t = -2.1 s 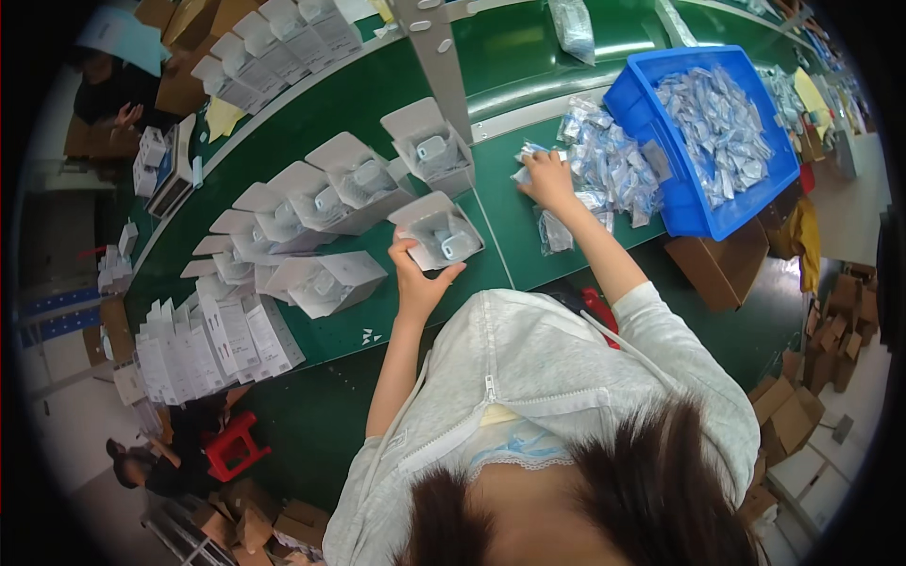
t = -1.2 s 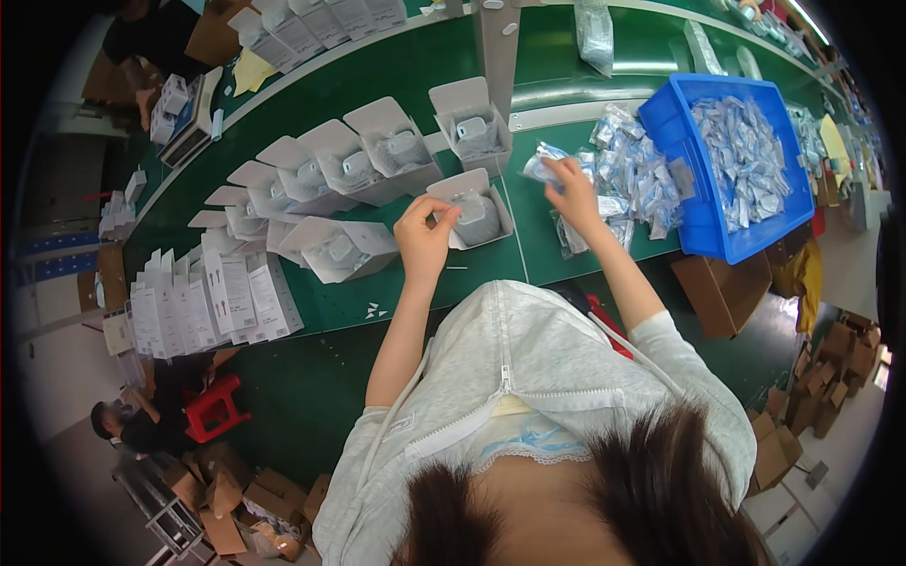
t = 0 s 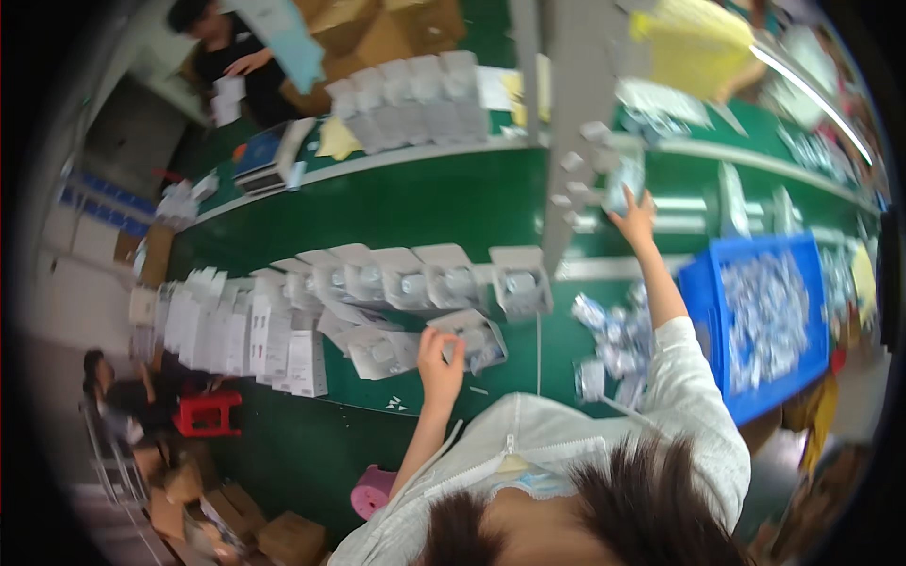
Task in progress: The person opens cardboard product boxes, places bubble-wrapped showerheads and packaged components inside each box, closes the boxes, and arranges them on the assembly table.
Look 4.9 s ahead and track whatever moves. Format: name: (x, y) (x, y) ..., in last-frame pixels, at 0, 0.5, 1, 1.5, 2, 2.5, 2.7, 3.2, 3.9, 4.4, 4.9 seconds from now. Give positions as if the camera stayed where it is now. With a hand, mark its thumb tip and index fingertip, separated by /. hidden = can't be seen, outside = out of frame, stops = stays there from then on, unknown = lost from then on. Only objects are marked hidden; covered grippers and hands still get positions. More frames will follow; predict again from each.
white product box: (520, 284) (520, 284) (520, 284) (520, 284) (520, 284) (517, 286) (520, 287) (518, 288) (512, 281) (506, 286) (482, 291)
white product box: (450, 279) (450, 279) (450, 279) (450, 279) (450, 279) (460, 279) (464, 276) (469, 276) (469, 272) (467, 274) (450, 278)
white product box: (364, 277) (364, 277) (364, 277) (364, 277) (364, 277) (371, 276) (374, 275) (328, 208) (315, 143) (338, 134) (331, 136)
white product box: (330, 279) (330, 279) (330, 279) (330, 279) (330, 279) (334, 281) (335, 281) (286, 223) (289, 156) (311, 142) (309, 138)
bubble-wrapped showerhead: (623, 177) (623, 217) (629, 316) hidden hidden hidden hidden hidden hidden hidden hidden
left hand: (458, 341)/(451, 341) (468, 342)/(459, 338) (413, 341)/(406, 324) (351, 248)/(347, 225) (372, 255)/(378, 238) (346, 257)/(352, 245) (353, 251)/(352, 246) (291, 185)/(290, 181) (289, 124)/(287, 122) (307, 114)/(307, 106) (261, 203)/(270, 173)
right hand: (615, 216)/(627, 187) (619, 243)/(629, 223) (621, 348)/(630, 318) (496, 281)/(481, 253) (476, 252)/(477, 243) (482, 250)/(484, 242) (485, 250)/(487, 240) (487, 248)/(492, 238) (492, 246)/(497, 239) (489, 248)/(494, 240) (492, 264)/(483, 241)

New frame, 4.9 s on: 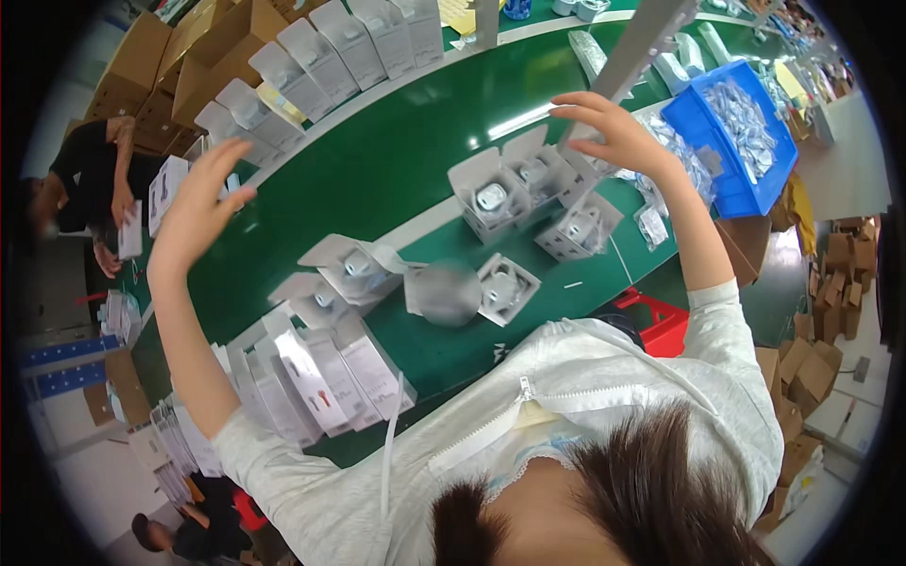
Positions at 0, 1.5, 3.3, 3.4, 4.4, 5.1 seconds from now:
white product box: (580, 226) (497, 237) (497, 260) stops
white product box: (582, 166) (492, 180) (499, 199) stops
white product box: (538, 170) (446, 195) (444, 208) stops
white product box: hidden (384, 380) (600, 194) (600, 192) (578, 201) (617, 182)
bubble-wrapped showerhead: (590, 59) (590, 59) (526, 98) (526, 99) (608, 187) (610, 184)
small plastic parts packet: hidden hidden (633, 159) (633, 159) (615, 165) (591, 195)
left hand: (250, 195)/(249, 147) (579, 289)/(574, 266) (618, 225)/(598, 192) (617, 222)/(597, 191) (593, 225)/(561, 216) (599, 212)/(589, 203)
right hand: (578, 136)/(564, 117) (530, 205)/(508, 198) (500, 82)/(495, 59) (496, 81)/(492, 57) (617, 164)/(614, 144) (621, 214)/(608, 203)

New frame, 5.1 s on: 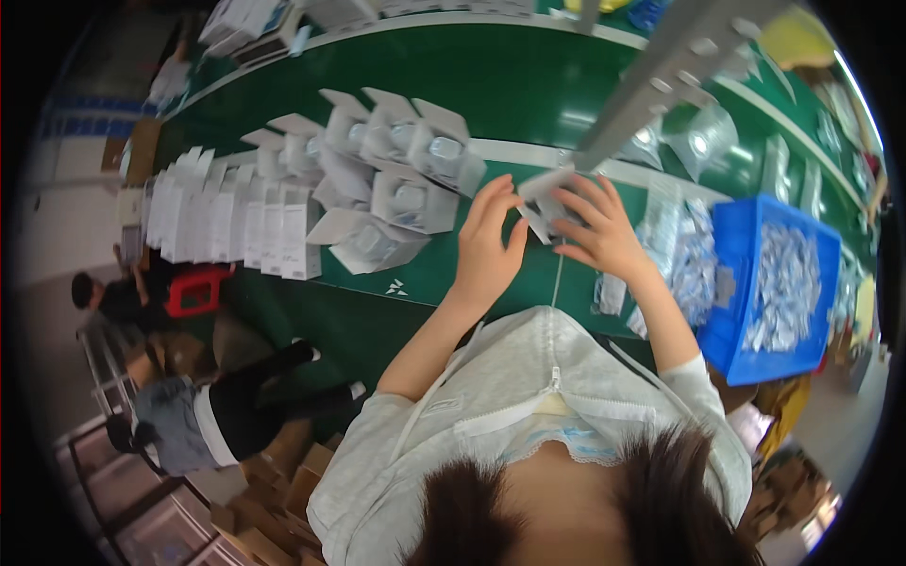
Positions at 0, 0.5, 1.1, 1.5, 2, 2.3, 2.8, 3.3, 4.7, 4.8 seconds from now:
white product box: (350, 129) (350, 129) (350, 129) (350, 129) (350, 129) (350, 129) (350, 129) (350, 129) (321, 32) (277, 56)
white product box: (304, 149) (304, 149) (304, 149) (304, 149) (304, 149) (304, 149) (304, 149) (329, 147) (243, 74) (243, 74)
white product box: (272, 156) (272, 156) (272, 156) (272, 156) (272, 156) (272, 156) (272, 156) (288, 163) (220, 94) (220, 94)
white product box: (552, 205) (555, 205) (524, 126) (512, 123) stops
white product box: (299, 233) (297, 228) (294, 262) (535, 246) (546, 245) (552, 238) (525, 242) stops
bubble-wrapped showerhead: (547, 205) (550, 204) (523, 126) (510, 125) (510, 125) (510, 125) (510, 125) hidden hidden hidden
bubble-wrapped showerhead: (644, 139) (644, 139) (644, 139) (644, 139) (568, 93) (591, 95) (660, 269) hidden hidden hidden
bubble-wrapped showerhead: (704, 137) (704, 137) (704, 137) (653, 133) (589, 70) (607, 72) (689, 244) hidden hidden hidden
small plastic parts packet: (562, 212) (578, 228) (524, 158) hidden hidden hidden hidden hidden hidden hidden
left hand: (527, 223)/(520, 207) (314, 239)/(281, 215) (307, 331)/(253, 263) (532, 290)/(541, 230) (551, 286)/(566, 232) (561, 272)/(572, 225) (327, 206)/(332, 154) (297, 131)/(302, 116) (335, 27)/(338, 4) (376, 67)/(391, 37)
right hand: (569, 248)/(561, 228) (562, 248)/(604, 193) (533, 182)/(558, 147) (650, 107)/(680, 106) (556, 93)/(584, 73) (600, 75)/(618, 69) (683, 261)/(700, 227) (456, 199)/(433, 132) (415, 54)/(422, 26) (465, 97)/(466, 57)

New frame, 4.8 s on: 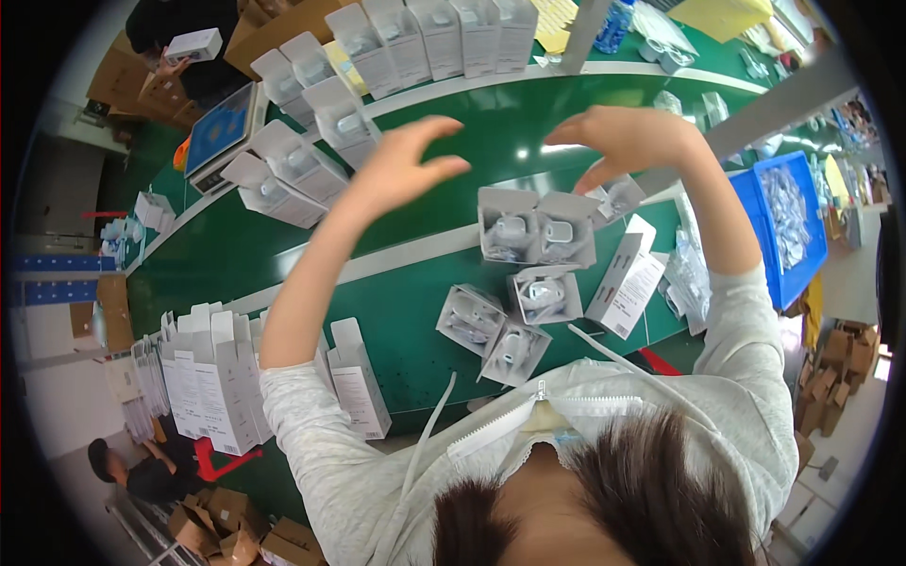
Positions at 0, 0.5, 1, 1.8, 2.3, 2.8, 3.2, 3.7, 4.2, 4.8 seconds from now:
white product box: (545, 294) (545, 294) (545, 294) (540, 298) (576, 347) (612, 220) (579, 86) (571, 77) (518, 136) (518, 136)
white product box: (565, 231) (550, 221) (477, 126) (320, 220) stops
white product box: (508, 226) (496, 227) (428, 136) (408, 180) stops
white product box: (514, 352) (514, 352) (514, 352) (503, 347) (506, 341) (546, 216) (527, 103) (524, 73) (463, 151) (463, 151)
white product box: (471, 318) (471, 318) (471, 318) (465, 309) (449, 340) (494, 207) (478, 100) (402, 163) stops
white product box: (614, 198) (598, 177) (517, 84) (512, 141) stops
white product box: (358, 382) (358, 382) (358, 382) (358, 382) (358, 382) (358, 382) (358, 382) (358, 382) (358, 382) (410, 346)
bubble-wrapped showerhead: hidden hidden hidden (627, 139) (627, 139) (627, 139) (627, 139) (627, 139) (568, 150) (550, 300)
left hand: (462, 166)/(454, 126) (518, 187)/(511, 183) (450, 91)/(449, 81) (455, 330)/(434, 278) (447, 354)/(438, 339) (478, 239)/(464, 220) (475, 142)/(457, 128) (520, 108)/(532, 90) (434, 309)/(422, 290) (432, 343)/(413, 313)
right hand: (584, 183)/(557, 139) (597, 141)/(588, 131) (522, 45)/(511, 30) (546, 311)/(532, 246) (572, 355)/(572, 300) (592, 254)/(592, 195) (575, 134)/(570, 94) (561, 132)/(570, 89) (556, 143)/(577, 104) (554, 295)/(551, 235)

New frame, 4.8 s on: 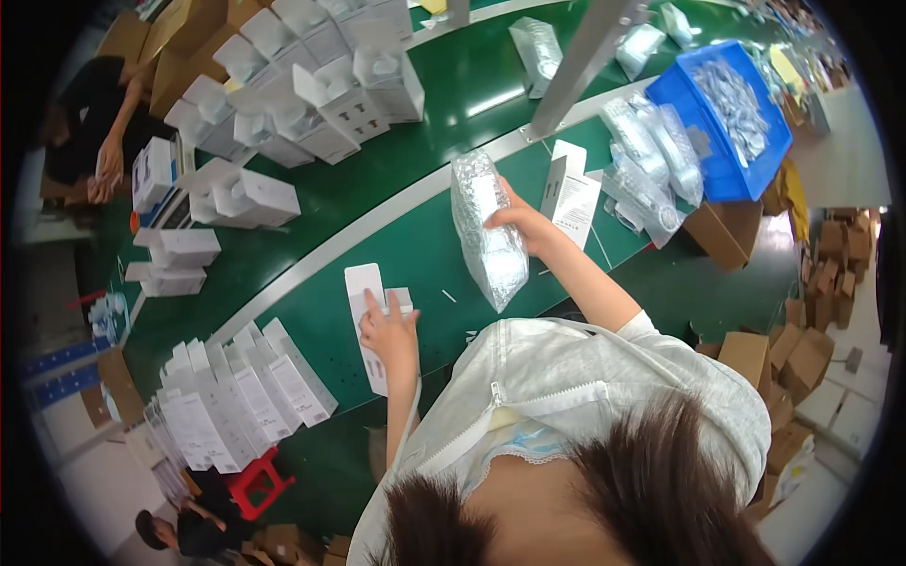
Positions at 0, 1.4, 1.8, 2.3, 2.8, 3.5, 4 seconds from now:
white product box: (379, 325) (462, 191) (446, 236) (453, 218) (450, 215) (369, 93) (269, 178)
white product box: (300, 375) (300, 375) (300, 375) (300, 375) (300, 375) (403, 326) (431, 232)
bubble-wrapped showerhead: (488, 229) (469, 190) (446, 240) (452, 226) (448, 227) (368, 109) (357, 112)
bubble-wrapped showerhead: (537, 55) (537, 55) (537, 55) (537, 55) (537, 55) (537, 55) (457, 105)
small plastic parts packet: hidden hidden (631, 199) (487, 216) (472, 224) hidden hidden
left hand: (401, 320)/(374, 293) (481, 220)/(434, 214) (466, 256)/(417, 240) (448, 229)/(435, 234) (373, 284)/(341, 275) (416, 321)/(367, 296) (452, 252)/(405, 213)
right hand: (492, 226)/(478, 176) (597, 211)/(592, 195) (632, 211)/(625, 201) (509, 206)/(501, 204) (495, 250)/(468, 228) (389, 120)/(386, 77) (456, 112)/(458, 76)

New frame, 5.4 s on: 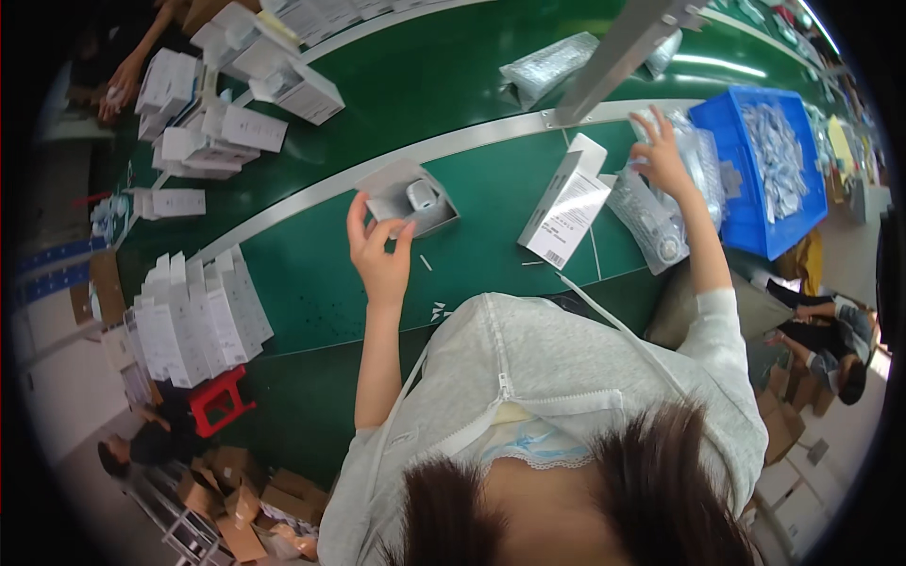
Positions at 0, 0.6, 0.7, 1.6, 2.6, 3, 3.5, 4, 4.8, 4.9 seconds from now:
white product box: (411, 201) (405, 200) (405, 197) (346, 60) stops
white product box: (241, 304) (241, 304) (241, 304) (357, 274) (412, 178) (436, 182) (447, 156) (457, 147) (440, 85) (420, 49)
white product box: hidden hidden hidden hidden hidden hidden hidden (286, 270) (270, 277) (326, 240)
bubble-wrapped showerhead: (420, 195) (411, 200) (414, 197) (356, 44) hidden hidden hidden hidden hidden hidden
bubble-wrapped showerhead: (548, 68) (548, 68) (548, 68) (548, 68) (433, 115) (456, 174) (471, 156) (473, 146) (439, 83) (418, 43)
small plastic parts packet: (647, 130) (424, 202) (428, 201) hidden hidden hidden hidden hidden hidden hidden
small plastic parts packet: hidden hidden hidden hidden hidden (699, 211) (685, 220) (567, 135) hidden hidden
left hand: (411, 223)/(401, 222) (366, 217)/(354, 206) (303, 239)/(279, 229) (363, 262)/(327, 225) (460, 195)/(401, 189) (456, 202)/(414, 193) (457, 172)/(431, 150) (439, 146)/(430, 148) (292, 294)/(269, 266) (344, 271)/(329, 236)
right hand: (642, 161)/(639, 154) (446, 233)/(442, 222) (450, 232)/(449, 222) (434, 26)/outside (431, 177)/(431, 126) (689, 213)/(695, 207) (679, 227)/(686, 227) (578, 151)/(594, 118) (453, 115)/(456, 89) (427, 74)/(434, 49)

